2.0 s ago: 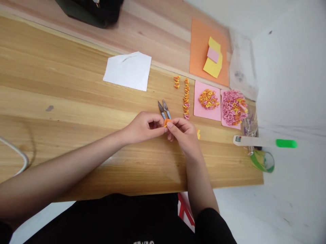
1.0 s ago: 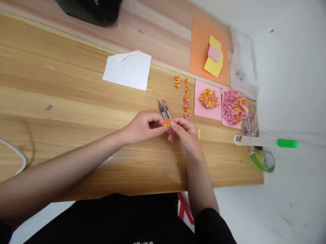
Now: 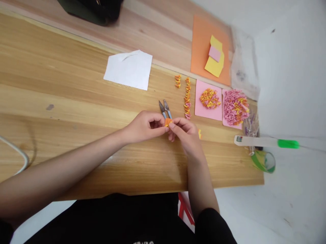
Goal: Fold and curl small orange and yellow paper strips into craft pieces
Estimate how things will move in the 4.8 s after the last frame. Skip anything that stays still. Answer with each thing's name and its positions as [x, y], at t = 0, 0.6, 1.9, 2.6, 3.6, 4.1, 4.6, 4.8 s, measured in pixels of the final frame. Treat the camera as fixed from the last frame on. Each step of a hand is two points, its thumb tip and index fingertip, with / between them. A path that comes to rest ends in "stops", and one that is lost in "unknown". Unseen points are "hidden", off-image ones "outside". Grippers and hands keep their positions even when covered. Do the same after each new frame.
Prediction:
small orange and yellow folded paper strip: [168, 123] [168, 123] [166, 126] [166, 130] [169, 124] stops
left hand: [170, 129]/[161, 132] [170, 129]/[161, 133] [166, 121]/[161, 126] [168, 129]/[162, 132] [172, 124]/[163, 128] stops
right hand: [169, 123]/[169, 127] [170, 120]/[168, 127] [168, 126]/[169, 129] [166, 129]/[168, 133] [170, 123]/[170, 125] stops

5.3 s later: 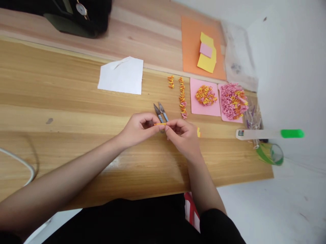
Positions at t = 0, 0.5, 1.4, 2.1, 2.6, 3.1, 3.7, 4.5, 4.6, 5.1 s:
right hand: [164, 128]/[165, 129] [162, 128]/[164, 130] [162, 127]/[165, 130] [164, 127]/[167, 129] [164, 126]/[167, 129] [167, 124]/[169, 127] [169, 123]/[169, 126] [167, 124]/[168, 127] stops

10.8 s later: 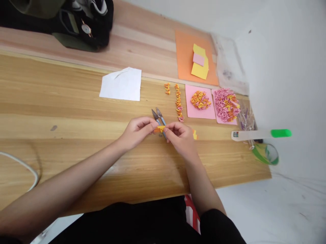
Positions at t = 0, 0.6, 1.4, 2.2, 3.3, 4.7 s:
left hand: [161, 126]/[158, 131] [164, 128]/[161, 128] [161, 126]/[159, 127] [161, 129]/[157, 131] [163, 135]/[160, 136] [162, 136]/[160, 136]
right hand: [163, 129]/[164, 132] [163, 128]/[163, 130] [175, 118]/[172, 121] [165, 132]/[162, 128] [165, 133]/[162, 136] [165, 133]/[165, 138]

